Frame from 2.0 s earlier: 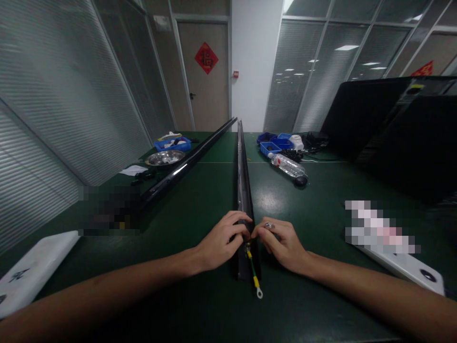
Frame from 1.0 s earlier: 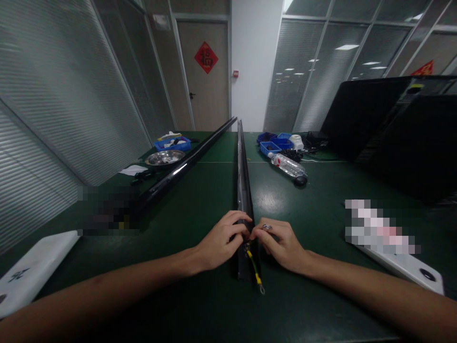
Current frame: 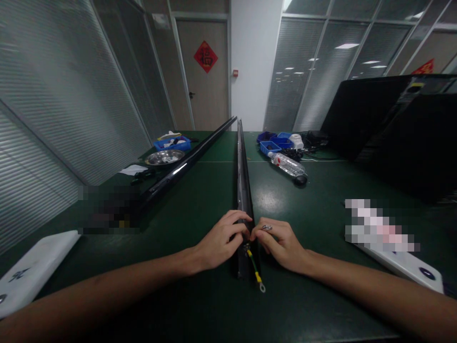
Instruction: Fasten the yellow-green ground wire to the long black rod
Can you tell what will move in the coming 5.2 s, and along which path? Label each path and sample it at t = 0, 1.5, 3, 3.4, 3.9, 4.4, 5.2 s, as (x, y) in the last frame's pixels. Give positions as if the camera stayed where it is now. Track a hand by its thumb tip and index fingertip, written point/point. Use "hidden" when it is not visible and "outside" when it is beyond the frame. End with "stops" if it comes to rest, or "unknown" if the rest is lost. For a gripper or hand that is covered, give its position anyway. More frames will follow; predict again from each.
left hand: (242, 234)/(249, 242) (242, 234)/(249, 243) (242, 234)/(249, 242) (242, 234)/(249, 242) (243, 234)/(249, 243) (241, 235)/(250, 242) (251, 241)/(251, 243)

